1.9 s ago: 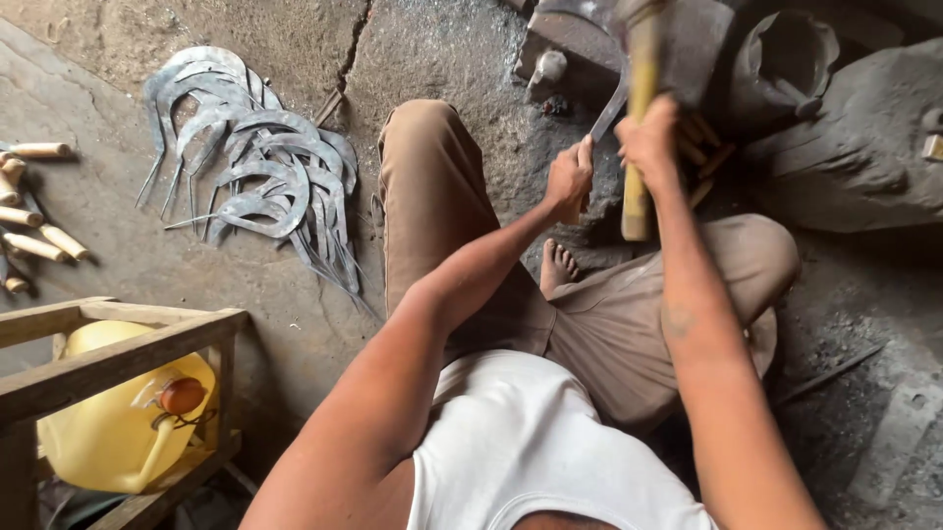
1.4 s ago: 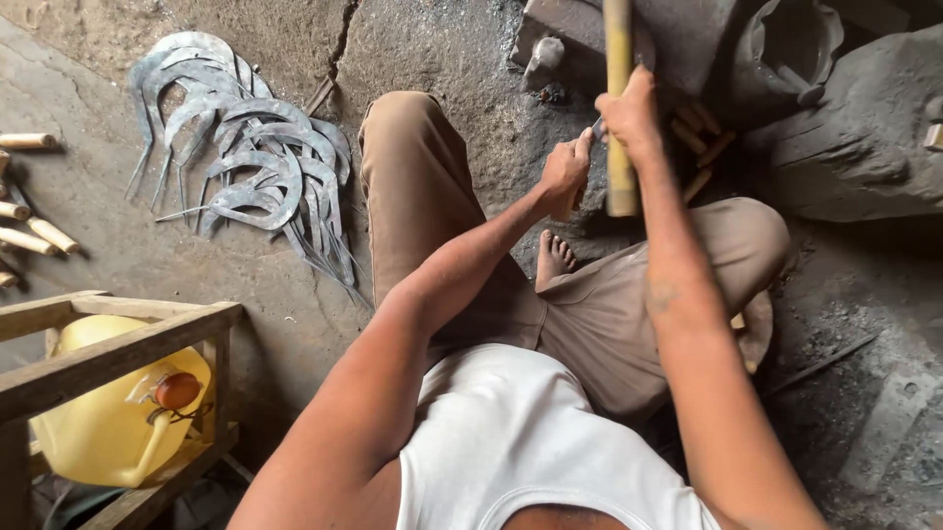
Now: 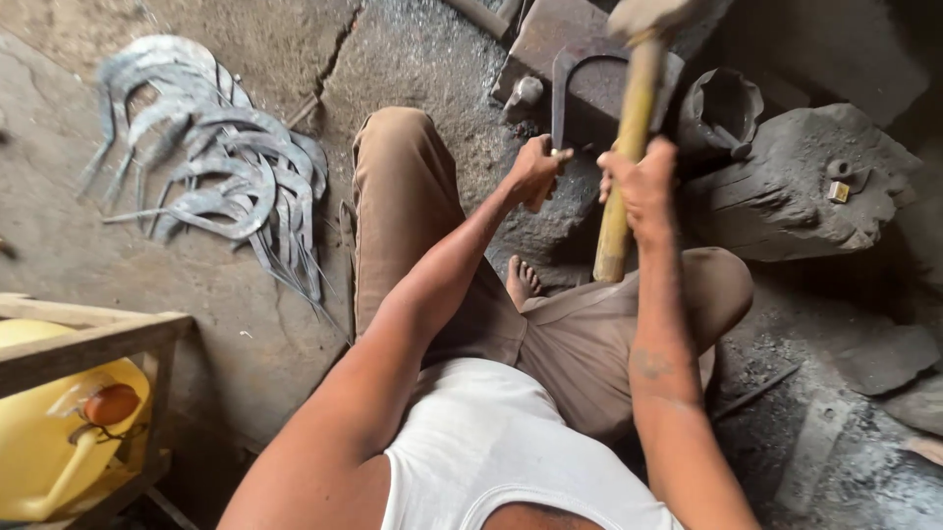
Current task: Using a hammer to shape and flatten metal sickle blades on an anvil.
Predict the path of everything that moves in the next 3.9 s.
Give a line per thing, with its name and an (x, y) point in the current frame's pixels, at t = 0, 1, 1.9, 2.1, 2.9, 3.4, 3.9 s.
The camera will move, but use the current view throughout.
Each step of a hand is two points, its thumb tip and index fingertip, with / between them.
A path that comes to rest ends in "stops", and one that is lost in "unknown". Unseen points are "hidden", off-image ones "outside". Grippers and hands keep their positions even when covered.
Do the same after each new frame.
hammer with yellowish wooden handle: (634, 125) (620, 95) (633, 115) (617, 132) (623, 142) (623, 142) (612, 129)
sickle with wooden handle: (560, 96) (545, 94) (505, 80) (534, 56) (620, 79) (584, 91) (579, 95)
left hand: (568, 154)/(555, 157) (557, 144)/(559, 175) (532, 128)/(543, 155) (521, 113)/(519, 120) outside/(447, 3) (528, 93)/(511, 95) (544, 128)/(541, 156)
right hand: (602, 155)/(617, 151) (616, 123)/(632, 121) (605, 141)/(616, 141) (591, 142)/(597, 144) (542, 150)/(555, 169) (531, 150)/(539, 164) (600, 137)/(598, 145)

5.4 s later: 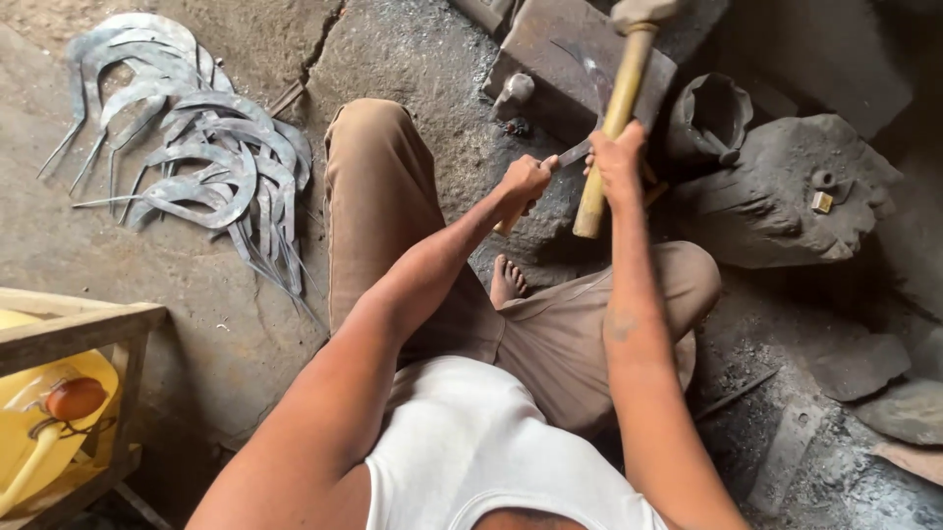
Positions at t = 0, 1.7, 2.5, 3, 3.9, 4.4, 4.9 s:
hammer with yellowish wooden handle: (619, 110) (645, 151) (655, 149) (660, 151) (726, 200) outside (710, 197)
curved sickle blade with thin tang: (192, 213) (192, 213) (232, 266) (113, 317) (612, 157) (602, 142) (602, 130)
right hand: (592, 131)/(604, 126) (629, 158)/(647, 160) (645, 155)/(666, 154) (636, 163)/(653, 163) (667, 163)/(663, 167) (826, 128)/(839, 124) (650, 193)/(661, 196)

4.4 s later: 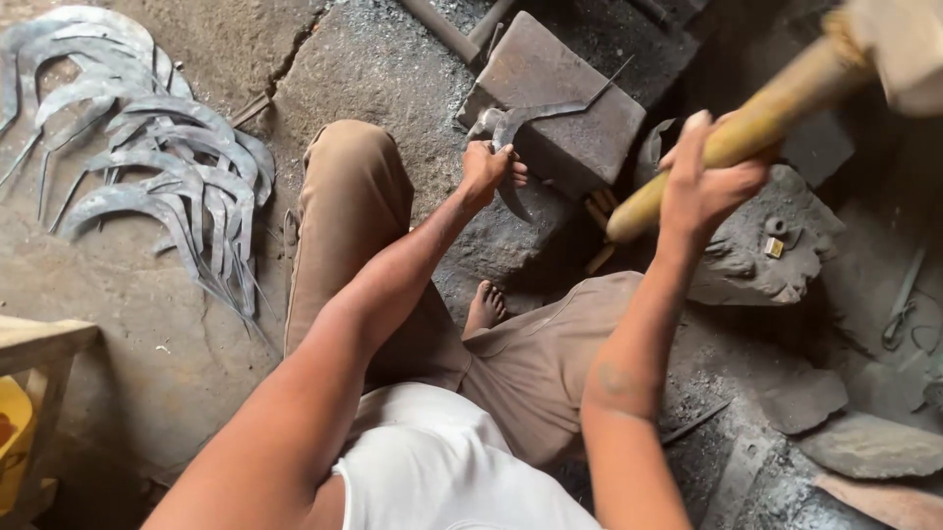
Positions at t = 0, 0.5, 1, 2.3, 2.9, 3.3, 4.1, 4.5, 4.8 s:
hammer with yellowish wooden handle: (766, 121) (599, 181) (649, 180) (636, 184) (640, 201) stops
curved sickle blade with thin tang: (510, 125) (506, 110) (527, 146) (507, 156) (476, 132) (503, 136) (638, 296) (650, 293) (648, 290)
left hand: (512, 143)/(515, 153) (509, 132)/(514, 138) (508, 155)/(511, 147) (469, 172)/(471, 168) (443, 118)/(456, 150) (468, 127)/(479, 157) (573, 294)/(563, 318) (577, 292)/(568, 319) (576, 297)/(557, 317)
right hand: (693, 123)/(704, 120) (568, 185)/(579, 188) (649, 142)/(615, 164) (616, 130)/(587, 143) (607, 301)/(615, 294) (593, 346)/(603, 341) outside/(922, 260) outside/(940, 249) outside

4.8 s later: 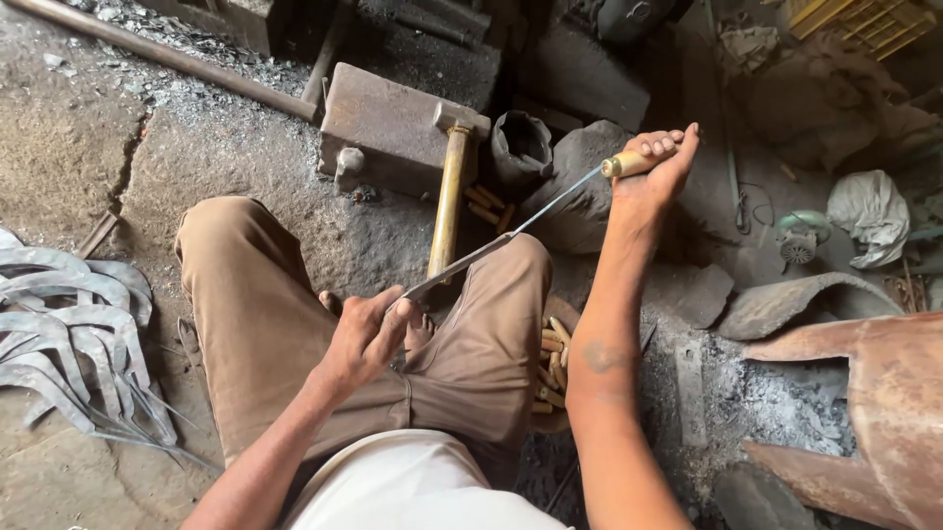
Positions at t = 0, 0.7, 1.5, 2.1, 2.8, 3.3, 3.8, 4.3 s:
hammer with yellowish wooden handle: (451, 184) (451, 184) (451, 184) (451, 184) (434, 203) (392, 83) (387, 59) (399, 108)
curved sickle blade with thin tang: (464, 264) (459, 272) (381, 199) (377, 130) (344, 176) (353, 188) (354, 182) hidden
short wooden sickle handle: (634, 162) (588, 153) (502, 146) (420, 129) (352, 115) (374, 126) (381, 127) (390, 146)
left hand: (406, 299)/(405, 326) (427, 310)/(419, 327) (354, 218)/(347, 218) (386, 105)/(368, 99) (386, 112)/(362, 131) (400, 145)/(377, 145) (409, 152)/(377, 152) (411, 164)/(391, 168)
right hand: (699, 121)/(678, 140) (643, 81)/(628, 111) (568, 81)/(551, 111) (361, 153)/(373, 121) (440, 156)/(438, 167) (422, 109)/(440, 107) (425, 90)/(432, 86) (419, 132)/(432, 132)

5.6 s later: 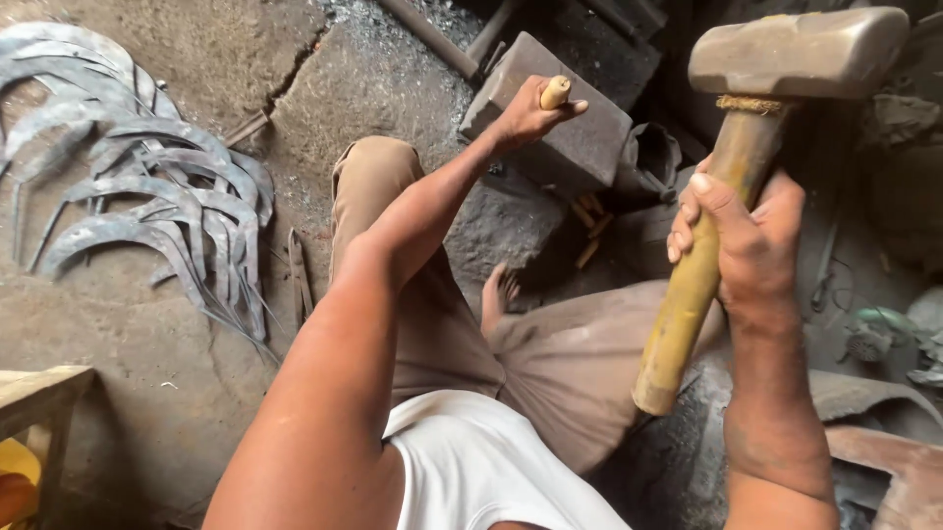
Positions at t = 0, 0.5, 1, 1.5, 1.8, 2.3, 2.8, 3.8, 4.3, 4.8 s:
hammer with yellowish wooden handle: (725, 199) (667, 174) (645, 100) (616, 119) outside (703, 15) (641, 80) (736, 374) (773, 415) (750, 386)
short wooden sickle handle: (554, 96) (547, 97) (532, 90) (532, 97) (525, 89) (525, 96) (523, 96) (590, 74) (574, 89) (561, 100)
left hand: (585, 110)/(554, 116) (572, 105)/(546, 114) (556, 99)/(536, 109) (555, 105)/(536, 107) (550, 102)/(530, 109) (548, 108)/(529, 110) (546, 111)/(528, 112) (601, 68)/(596, 77) unknown
right hand: (697, 181)/(699, 176) (639, 146)/(649, 137) (610, 95)/(619, 96) (573, 110)/(589, 110) outside (658, 9)/outside (620, 75)/(630, 73) (687, 356)/(703, 347) (725, 384)/(743, 385) (702, 360)/(725, 353)

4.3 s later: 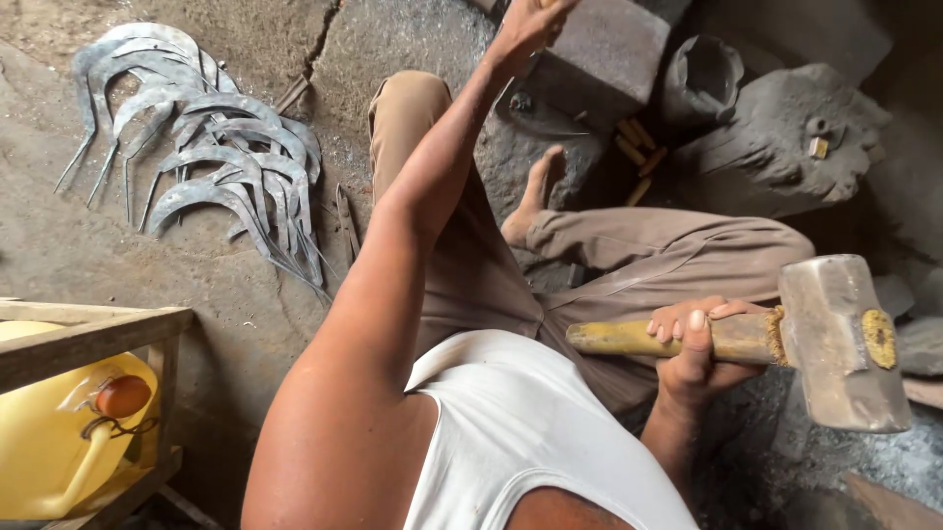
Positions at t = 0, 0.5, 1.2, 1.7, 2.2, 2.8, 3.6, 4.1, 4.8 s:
hammer with yellowish wooden handle: (737, 339) (708, 311) (591, 52) (570, 121) (687, 290) (665, 313) (567, 112) (632, 116) (582, 209)
curved sickle blade with thin tang: hidden hidden hidden hidden hidden (518, 147) (501, 103) (488, 72) (489, 80)
short wooden sickle handle: (555, 23) (549, 41) (531, 55) (539, 65) (555, 49) (544, 21) (531, 74) (534, 54) (530, 52)
right hand: (698, 315)/(719, 315) (666, 287)/(691, 279) (564, 37)/(578, 32) (541, 95)/(558, 95) (649, 276)/(668, 261) (660, 341)/(634, 290) (565, 72)/(562, 97) (651, 81)/(622, 114) (574, 164)/(568, 198)

